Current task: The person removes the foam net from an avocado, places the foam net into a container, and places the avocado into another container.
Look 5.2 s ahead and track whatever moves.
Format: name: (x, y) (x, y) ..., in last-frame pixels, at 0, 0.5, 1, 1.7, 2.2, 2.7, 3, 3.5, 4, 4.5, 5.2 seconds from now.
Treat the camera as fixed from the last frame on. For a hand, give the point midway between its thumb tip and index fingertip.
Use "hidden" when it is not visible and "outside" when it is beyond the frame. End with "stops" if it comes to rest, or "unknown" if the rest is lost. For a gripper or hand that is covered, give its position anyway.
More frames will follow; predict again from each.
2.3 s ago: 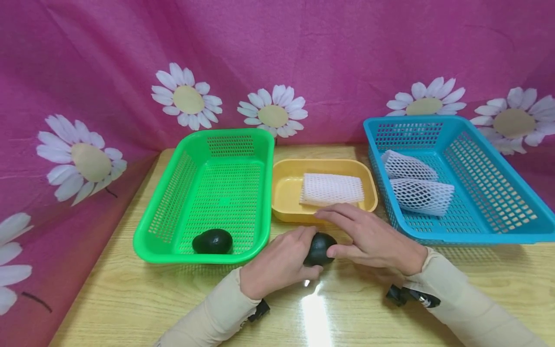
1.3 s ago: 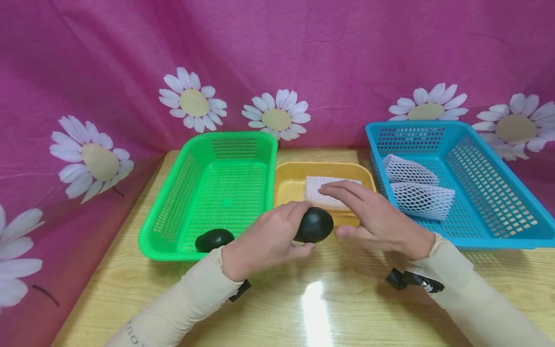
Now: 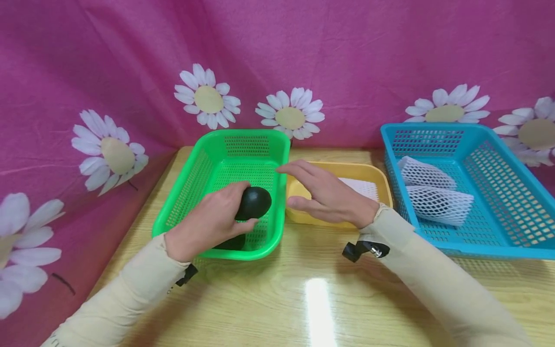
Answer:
dark green avocado: (251, 203) (253, 211) (258, 217) (261, 225) (260, 223) (259, 224) (265, 227) stops
left hand: (258, 204) (257, 215) (262, 221) (264, 229) (263, 224) (260, 213) (263, 205) (275, 200) (289, 200) (308, 202) (320, 206)
right hand: (284, 184) (271, 189) (262, 194) (257, 199) (262, 198) (270, 196) (279, 192) (304, 183) (333, 182) (364, 178) (390, 183)

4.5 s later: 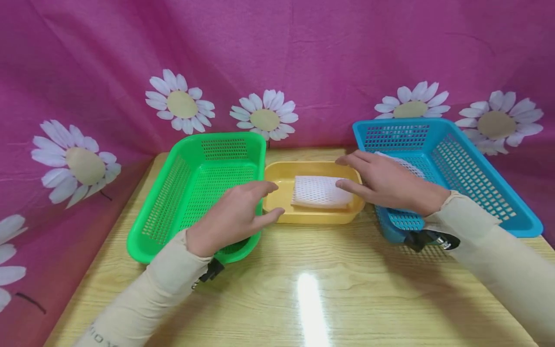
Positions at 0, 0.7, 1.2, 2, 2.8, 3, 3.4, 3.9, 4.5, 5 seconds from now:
left hand: (283, 201) (295, 204) (307, 205) (325, 201) (346, 203) (353, 202) (362, 198) (370, 197) (376, 194) (378, 192)
right hand: (337, 175) (362, 178) (376, 181) (387, 187) (387, 191) (387, 192) (387, 193) (386, 197) stops

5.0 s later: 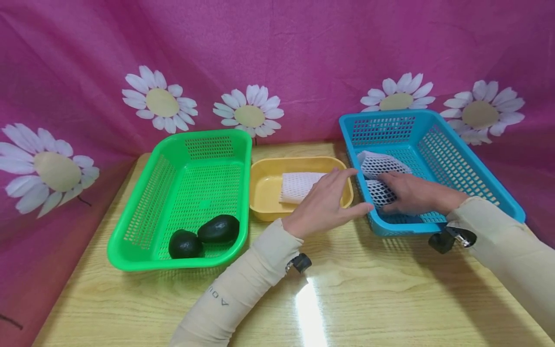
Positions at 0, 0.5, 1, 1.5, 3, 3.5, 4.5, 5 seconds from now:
dark green avocado: (384, 192) (385, 187) (391, 180) (384, 174) (322, 224) (309, 244) (306, 250) (305, 251)
white foam net sleeve: (385, 192) (386, 187) (392, 180) (385, 174) (323, 224) (311, 244) (309, 250) (310, 250)
left hand: (365, 188) (360, 186) (352, 184) (336, 191) (302, 212) (306, 224) (307, 225) (302, 233)
right hand: (376, 193) (377, 189) (384, 181) (375, 175) (316, 222) (303, 238) (305, 240) (317, 234)

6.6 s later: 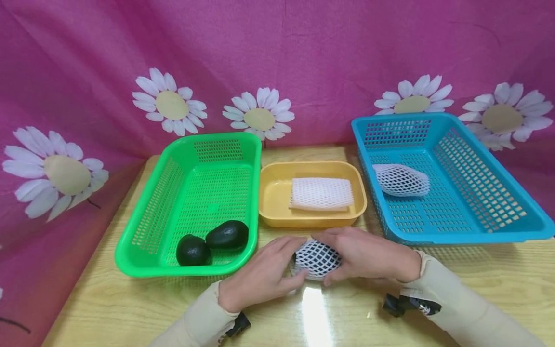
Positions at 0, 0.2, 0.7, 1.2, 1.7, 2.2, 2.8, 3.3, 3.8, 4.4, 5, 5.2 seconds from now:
white foam net sleeve: (319, 259) (320, 260) (322, 260) (323, 257) (324, 258) (322, 259) (323, 258) (319, 261) (321, 257) (326, 253) (333, 250) (334, 244)
right hand: (318, 255) (319, 255) (324, 253) (324, 256) (321, 254) (321, 259) (330, 256) (314, 257) (315, 253) (333, 243) (342, 236) (345, 231)

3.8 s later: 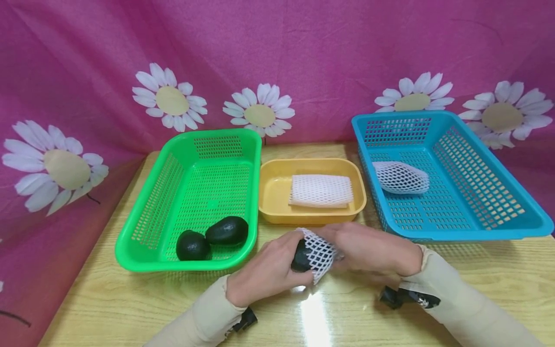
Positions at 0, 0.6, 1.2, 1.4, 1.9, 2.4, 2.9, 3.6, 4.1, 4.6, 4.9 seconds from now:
white foam net sleeve: (321, 254) (325, 250) (332, 246) (333, 241) (339, 236) (336, 229) (334, 215) (318, 164) (307, 152) (304, 157) (303, 159)
right hand: (315, 250) (333, 240) (341, 233) (344, 227) (347, 223) (345, 222) (342, 213) (332, 163) (322, 151) (319, 157) (318, 162)

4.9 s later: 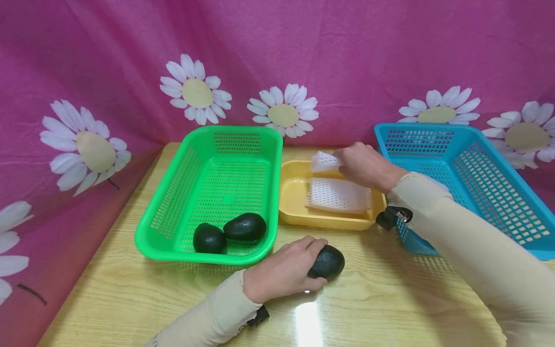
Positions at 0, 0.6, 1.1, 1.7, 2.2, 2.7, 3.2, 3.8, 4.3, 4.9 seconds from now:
white foam net sleeve: (328, 162) (327, 169) (330, 177) (331, 180) (340, 176) stops
right hand: (338, 166) (337, 174) (337, 182) (339, 190) (340, 176) (342, 175) (339, 192) (335, 221) (331, 239) (332, 248)

